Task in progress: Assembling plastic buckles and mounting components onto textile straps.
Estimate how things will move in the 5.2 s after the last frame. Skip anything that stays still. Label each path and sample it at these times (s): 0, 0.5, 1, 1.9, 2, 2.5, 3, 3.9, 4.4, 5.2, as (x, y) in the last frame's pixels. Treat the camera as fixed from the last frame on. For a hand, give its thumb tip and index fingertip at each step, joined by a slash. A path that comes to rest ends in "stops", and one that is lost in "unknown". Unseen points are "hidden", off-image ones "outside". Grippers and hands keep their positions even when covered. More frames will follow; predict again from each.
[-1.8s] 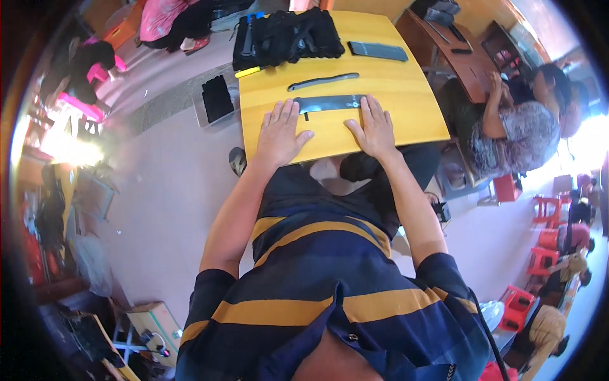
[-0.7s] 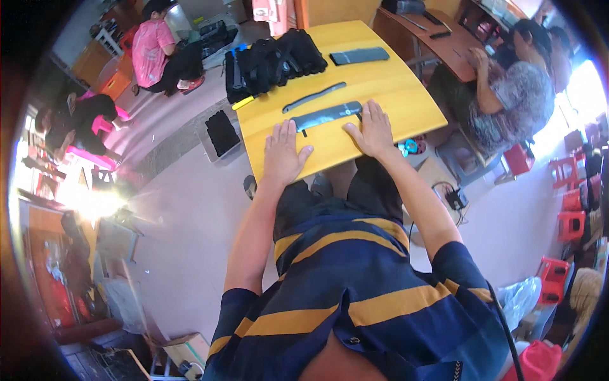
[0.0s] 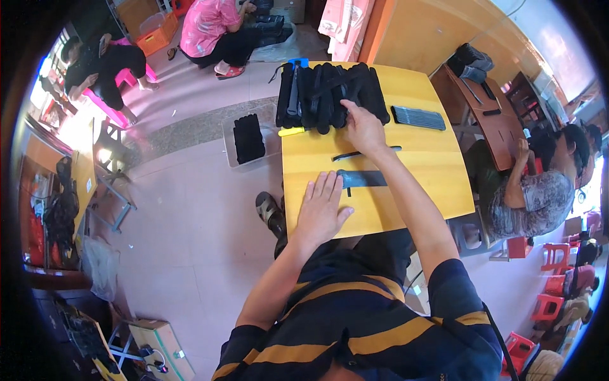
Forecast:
gray plastic strap with white logo: (360, 153) (360, 153) (374, 156) (381, 205) stops
yellow-handled awl: (294, 130) (294, 130) (294, 130) (294, 130) (294, 130) (294, 130) (294, 130) (303, 139) (313, 197) hidden
right hand: (349, 118)/(345, 103) (353, 121)/(347, 103) (352, 156)/(354, 151) (358, 215)/(360, 208) (359, 215)/(360, 208) (358, 214)/(358, 206) (359, 211)/(360, 202) stops

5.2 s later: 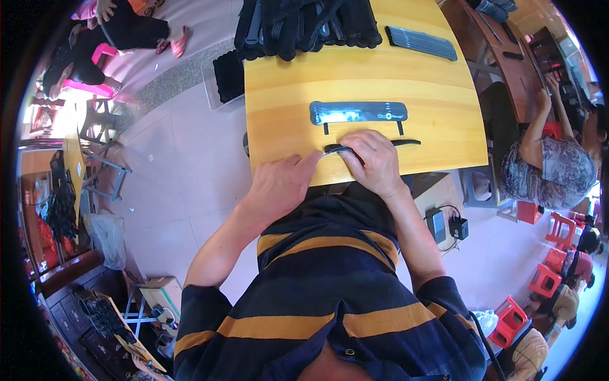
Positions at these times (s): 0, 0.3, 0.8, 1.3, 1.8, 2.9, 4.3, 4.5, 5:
gray plastic strap with white logo: (373, 143) (373, 144) (373, 143) (372, 143) (372, 143) (377, 159) (379, 152) stops
yellow-handled awl: hidden hidden hidden hidden (310, 157) (329, 146) hidden hidden hidden
left hand: (308, 171)/(316, 155) (310, 167)/(319, 153) (309, 162)/(313, 154) (309, 161)/(315, 152) (318, 165)/(318, 143) (343, 152)/(344, 155) (317, 165)/(323, 157) stops

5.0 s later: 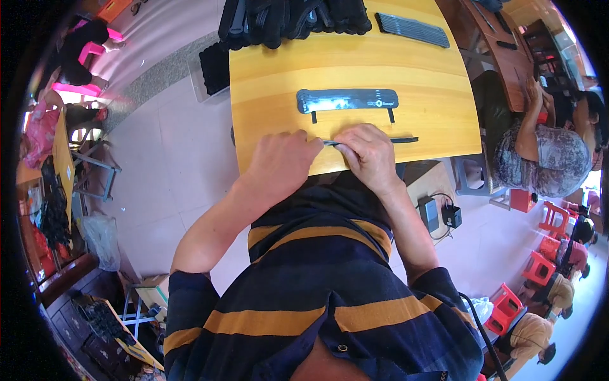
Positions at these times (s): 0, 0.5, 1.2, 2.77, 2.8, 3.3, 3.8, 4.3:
left hand: (305, 153)/(311, 147) (301, 150)/(304, 148) (298, 151)/(305, 145) (298, 149)/(305, 144) (298, 149)/(305, 144) (299, 148)/(306, 147) (290, 148)/(300, 145) (297, 150)/(301, 149)

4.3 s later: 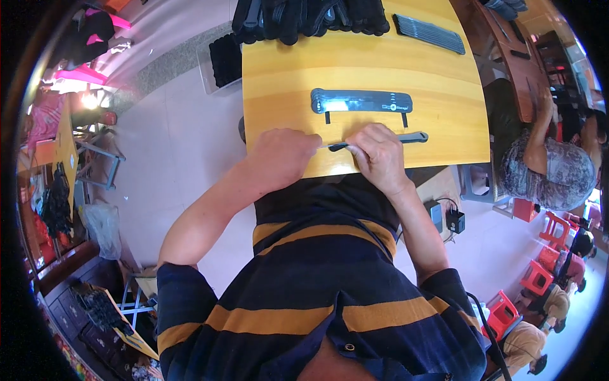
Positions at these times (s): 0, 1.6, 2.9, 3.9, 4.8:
gray plastic strap with white logo: (379, 141) (379, 139) (412, 113) (377, 127) (348, 138)
yellow-handled awl: (319, 147) hidden (342, 164) hidden hidden
left hand: (309, 150)/(312, 148) (309, 150)/(329, 136) (335, 167)/(356, 157) (348, 208)/(338, 197) (343, 229)/(320, 215)
right hand: (349, 147)/(355, 144) (339, 148)/(343, 142) (365, 158)/(355, 149) (351, 192)/(336, 188) (338, 209)/(330, 206)

